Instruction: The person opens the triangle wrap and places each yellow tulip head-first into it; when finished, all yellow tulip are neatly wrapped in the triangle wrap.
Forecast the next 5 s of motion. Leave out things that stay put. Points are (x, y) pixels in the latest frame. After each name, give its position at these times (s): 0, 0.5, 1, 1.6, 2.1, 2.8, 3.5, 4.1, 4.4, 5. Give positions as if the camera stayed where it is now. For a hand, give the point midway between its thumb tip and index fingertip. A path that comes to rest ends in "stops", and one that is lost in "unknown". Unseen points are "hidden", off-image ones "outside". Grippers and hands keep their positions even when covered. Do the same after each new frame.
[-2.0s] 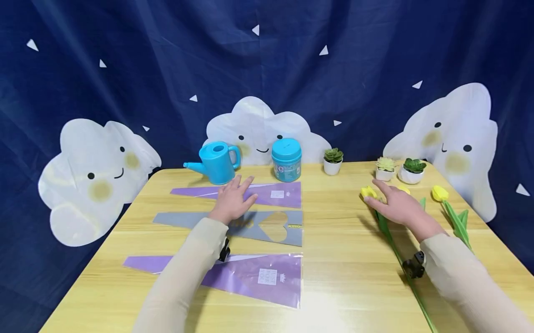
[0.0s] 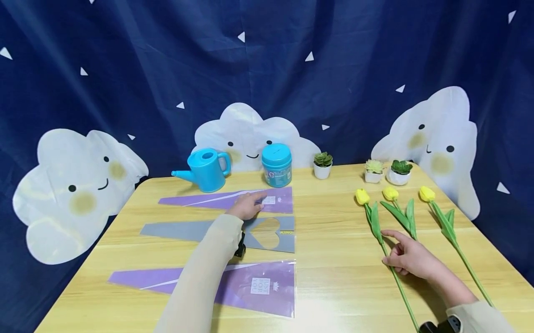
yellow tulip: (381, 241) (381, 241) (381, 240) (374, 233) (373, 220) (372, 202) (371, 184) (357, 186) (352, 186) (338, 191)
right hand: (381, 247) (381, 247) (383, 247) (378, 238) (374, 221) (375, 200) (370, 187) (350, 186) (344, 185) (326, 193)

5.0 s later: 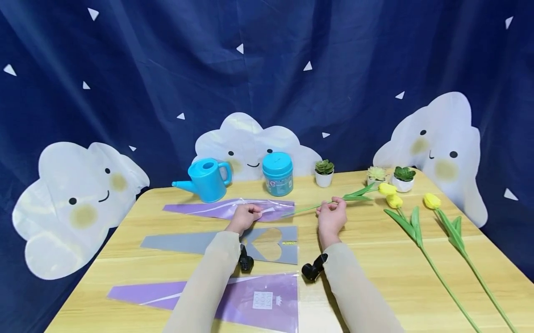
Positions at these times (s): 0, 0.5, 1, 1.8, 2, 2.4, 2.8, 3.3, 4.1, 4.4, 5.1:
yellow tulip: (340, 199) (337, 201) (338, 203) (336, 204) (336, 204) (333, 206) (323, 209) (308, 210) (303, 211) (301, 212) (296, 209)
right hand: (328, 200) (326, 204) (336, 191) (328, 205) (330, 207) (329, 208) (317, 209) (303, 211) (307, 207) (314, 212) (312, 210)

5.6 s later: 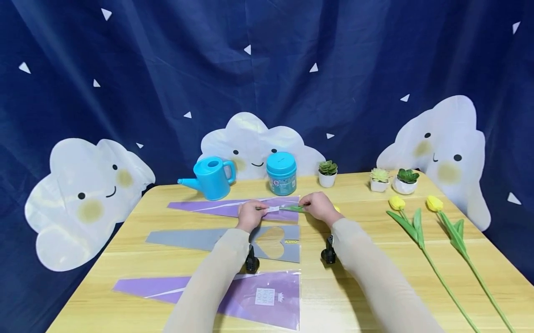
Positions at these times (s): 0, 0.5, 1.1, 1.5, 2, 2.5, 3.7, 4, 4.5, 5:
yellow tulip: (286, 208) (285, 208) (288, 208) (287, 207) (283, 209) (277, 210) (270, 210) (266, 209) (258, 209) (256, 209)
right hand: (301, 208) (300, 204) (314, 208) (314, 209) (305, 209) (298, 210) (306, 205) (301, 206) (292, 207) (289, 206)

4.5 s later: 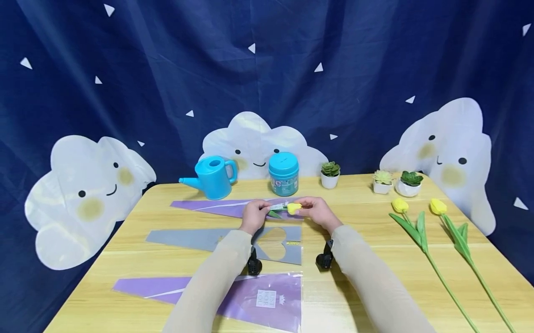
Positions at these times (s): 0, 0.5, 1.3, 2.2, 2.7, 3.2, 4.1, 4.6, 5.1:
yellow tulip: (426, 253) (426, 253) (426, 253) (426, 253) (426, 253) (426, 253) (421, 258) (417, 243) (413, 228)
gray triangular wrap with heart window: (253, 241) (253, 241) (253, 241) (253, 241) (253, 241) (253, 241) (240, 251) (238, 250) (236, 247)
left hand: (269, 207) (272, 207) (270, 205) (259, 212) (263, 235) (262, 247) (261, 247) (261, 246) (258, 244)
right hand: (294, 208) (291, 207) (304, 203) (388, 219) (431, 251) (440, 273) (437, 284) unknown

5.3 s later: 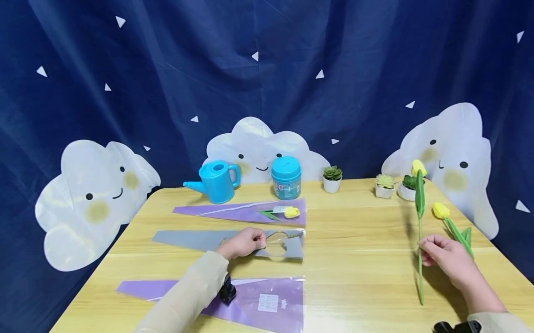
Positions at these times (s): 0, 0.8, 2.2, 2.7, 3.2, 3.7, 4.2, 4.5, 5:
yellow tulip: (421, 222) (398, 223) (344, 236) (337, 233) (337, 237) (337, 237) (337, 237) (339, 237) (335, 240)
right hand: (418, 247) (374, 230) (319, 242) (318, 247) (329, 226) (337, 219) (346, 232) (348, 240) (348, 241)

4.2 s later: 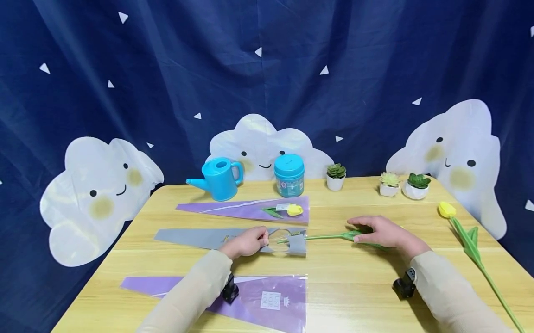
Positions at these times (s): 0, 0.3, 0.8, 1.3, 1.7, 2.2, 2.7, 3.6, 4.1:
yellow tulip: (341, 236) (342, 236) (338, 239) (325, 240) (315, 241) (302, 242) (299, 242) (297, 244) (287, 242)
right hand: (350, 231) (352, 239) (352, 240) (336, 242) (326, 243) (312, 246) (316, 245) (336, 246) (324, 243)

